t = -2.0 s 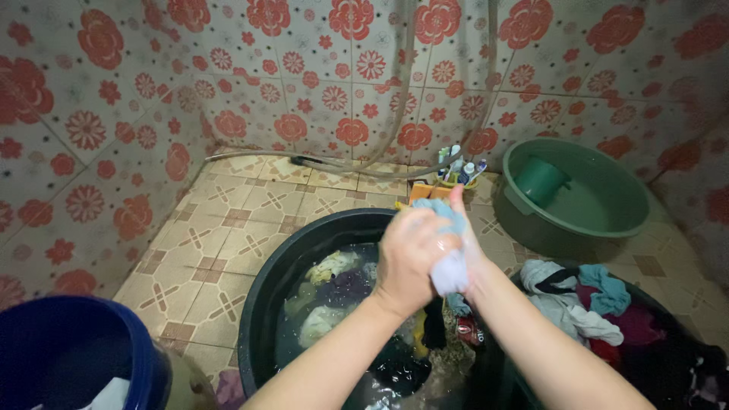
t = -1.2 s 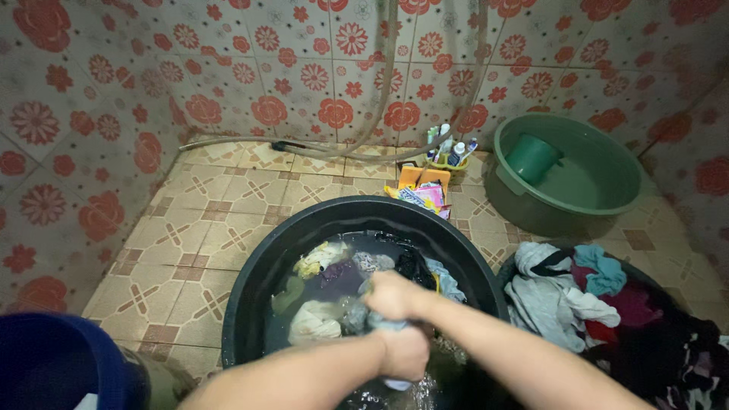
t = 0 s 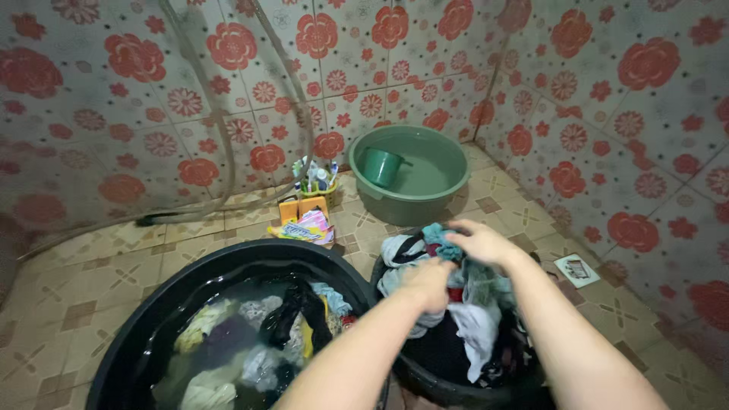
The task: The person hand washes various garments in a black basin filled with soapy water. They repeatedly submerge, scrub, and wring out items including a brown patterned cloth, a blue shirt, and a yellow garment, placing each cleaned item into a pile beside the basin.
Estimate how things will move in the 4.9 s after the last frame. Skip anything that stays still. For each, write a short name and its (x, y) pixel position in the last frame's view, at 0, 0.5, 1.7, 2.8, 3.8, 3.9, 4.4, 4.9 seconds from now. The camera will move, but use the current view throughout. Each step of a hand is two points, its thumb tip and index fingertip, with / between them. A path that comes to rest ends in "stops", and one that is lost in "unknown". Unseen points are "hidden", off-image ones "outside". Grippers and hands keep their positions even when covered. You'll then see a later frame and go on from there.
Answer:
brown patterned cloth: (345, 365) (345, 365) (225, 356) (243, 320) (231, 297) (224, 306) (218, 303) (277, 317)
left hand: (441, 298)/(454, 267) (277, 401)/(279, 359) (165, 273)/(157, 253) (218, 285)/(218, 270) (180, 295)/(175, 273) (166, 279)/(160, 258) (175, 255)/(166, 219) (263, 284)/(288, 281)
right hand: (446, 236)/(449, 223) (329, 313)/(325, 289) (248, 355)/(259, 332) (292, 310)/(287, 251) (278, 251)/(281, 209) (285, 301)/(279, 243) (217, 291)/(211, 269) (242, 273)/(246, 252)

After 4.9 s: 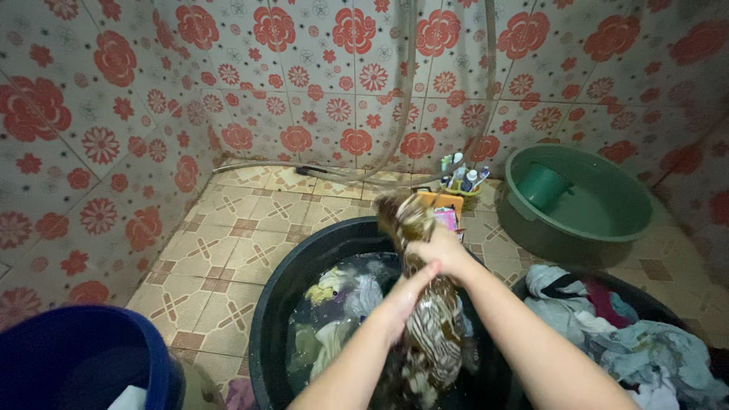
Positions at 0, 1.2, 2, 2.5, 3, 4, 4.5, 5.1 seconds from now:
brown patterned cloth: (426, 296) (427, 333) (413, 253) (412, 265) (395, 233) (420, 299) (440, 296) (416, 302)
left hand: (428, 262)/(439, 267) (433, 277)/(431, 274) (383, 203)/(401, 200) (438, 269)/(428, 244) (391, 204)/(396, 205) (421, 242)/(453, 257) (455, 246)/(477, 256) (451, 261)/(458, 261)
right hand: (409, 244)/(410, 227) (388, 248)/(381, 245) (424, 287)/(412, 249) (407, 268)/(422, 211) (432, 310)/(407, 273) (437, 220)/(424, 237) (491, 203)/(441, 214) (396, 255)/(403, 249)

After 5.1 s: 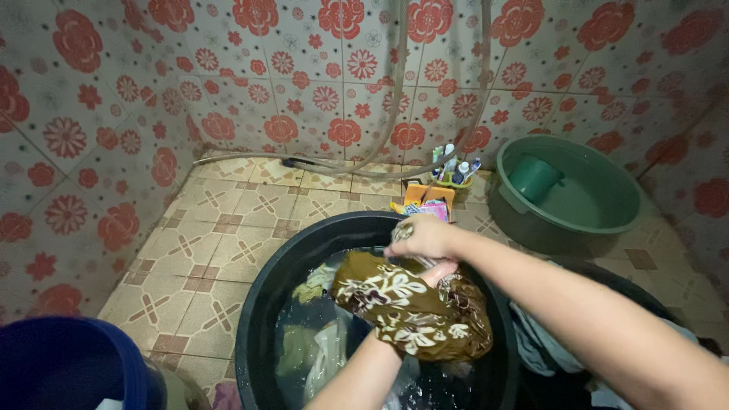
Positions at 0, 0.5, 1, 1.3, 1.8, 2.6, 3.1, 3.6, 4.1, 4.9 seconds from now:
brown patterned cloth: (412, 305) (394, 328) (379, 324) (419, 250) (503, 255) (355, 281) (440, 287) (670, 255) (611, 312) (622, 316)
left hand: (450, 263)/(456, 263) (418, 275)/(432, 278) (360, 251)/(386, 264) (365, 236)/(392, 230) (518, 298)/(505, 239) (445, 348)/(464, 326) (464, 352)/(482, 321) (618, 274)/(584, 211) (552, 352)/(566, 317) (353, 336)/(352, 285)
right hand: (391, 256)/(398, 248) (364, 281)/(373, 259) (389, 405)/(340, 341) (466, 252)/(462, 218) (475, 151)/(474, 170) (353, 293)/(351, 269) (404, 259)/(421, 230) (706, 237)/outside (601, 326)/(593, 299) (413, 323)/(393, 299)

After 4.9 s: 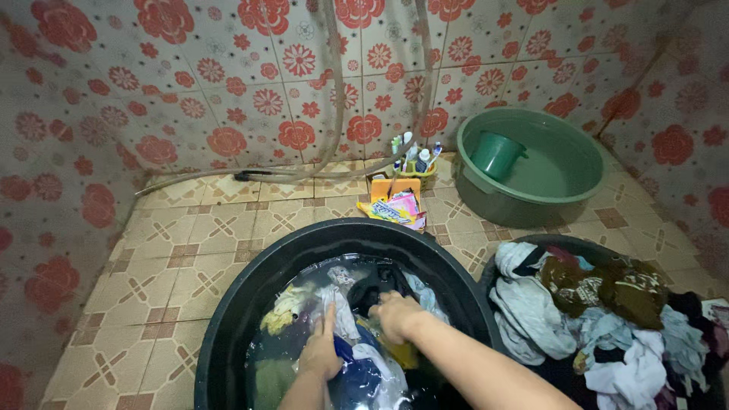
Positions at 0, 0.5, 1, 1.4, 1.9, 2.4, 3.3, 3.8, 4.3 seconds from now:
pale lavender garment: (336, 310) (355, 343) (391, 274) (388, 274) (372, 281) (386, 300) (393, 329) (366, 283) (325, 249)
left hand: (337, 363)/(328, 306) (357, 348)/(348, 337) (351, 263)/(343, 246) (370, 273)/(363, 252) (330, 245)/(315, 228) (405, 291)/(412, 284) (406, 318)/(394, 307) (371, 279)/(354, 247) (306, 235)/(317, 232)
right hand: (397, 337)/(373, 314) (396, 351)/(371, 307) (394, 256)/(385, 255) (372, 282)/(363, 266) (373, 259)/(360, 261) (385, 238)/(358, 253) (352, 257)/(362, 269) (347, 281)/(356, 231) (337, 287)/(326, 280)

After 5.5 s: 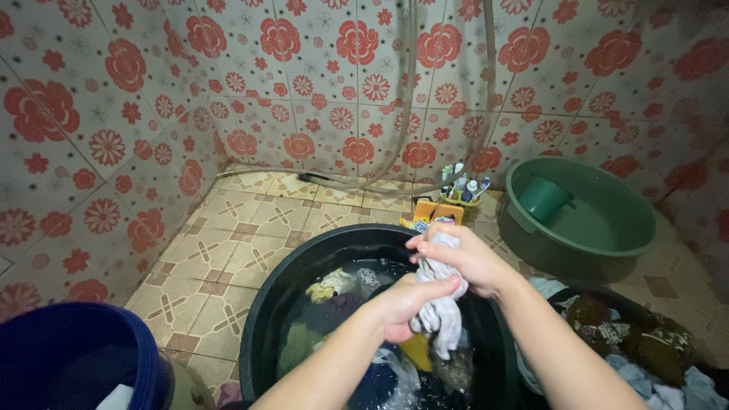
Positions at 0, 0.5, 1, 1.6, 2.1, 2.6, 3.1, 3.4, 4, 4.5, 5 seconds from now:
pale lavender garment: (439, 290) (423, 320) (423, 316) (588, 335) (642, 382) stops
royal blue shirt: (374, 387) (374, 387) (374, 387) (374, 387) (374, 387) (374, 387) (401, 359) (430, 351) (430, 300) (427, 336) (416, 263)
cream cloth with orange print: (330, 350) (330, 350) (330, 350) (330, 350) (330, 348) (330, 346) (377, 373) (412, 350) (437, 265) (369, 294) (352, 339)
left hand: (455, 279)/(462, 285) (441, 313)/(427, 309) (433, 335)/(418, 303) (575, 364)/(578, 318) (429, 310)/(426, 279) (348, 400)/(341, 353) (393, 332)/(390, 337) (422, 288)/(419, 298) (384, 240)/(402, 242) (372, 271)/(370, 253) (421, 302)/(409, 279)
right hand: (421, 249)/(421, 249) (411, 264)/(406, 271) (405, 283)/(415, 285) (601, 317)/(607, 291) (472, 320)/(468, 289) (412, 332)/(406, 308) (426, 365)/(396, 309) (416, 355)/(397, 307) (438, 262)/(427, 239) (419, 322)/(422, 287) (428, 228)/(427, 204)

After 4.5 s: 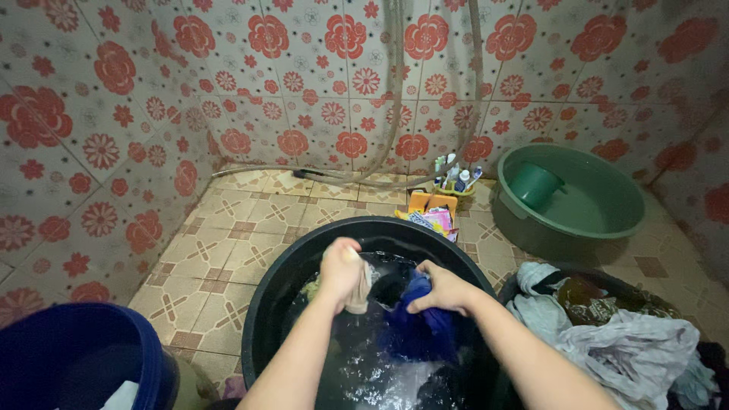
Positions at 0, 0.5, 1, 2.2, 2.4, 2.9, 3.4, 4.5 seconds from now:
royal blue shirt: (418, 322) (402, 251) (394, 272) (421, 259) (409, 272) (417, 269) (406, 268) (486, 269)
cream cloth with orange print: (358, 285) (351, 328) stops
left hand: (363, 263)/(361, 245) (413, 290)/(401, 269) (391, 253)/(391, 233) (379, 244)/(429, 252) (406, 260)/(440, 269) (417, 268)/(453, 268) (444, 268)/(440, 279) (500, 308)/(468, 275)
right hand: (411, 310)/(413, 276) (414, 217)/(413, 194) (424, 245)/(421, 253) (442, 220)/(414, 223) (413, 241)/(403, 234) (456, 226)/(400, 230) (385, 254)/(388, 237) (471, 269)/(488, 235)

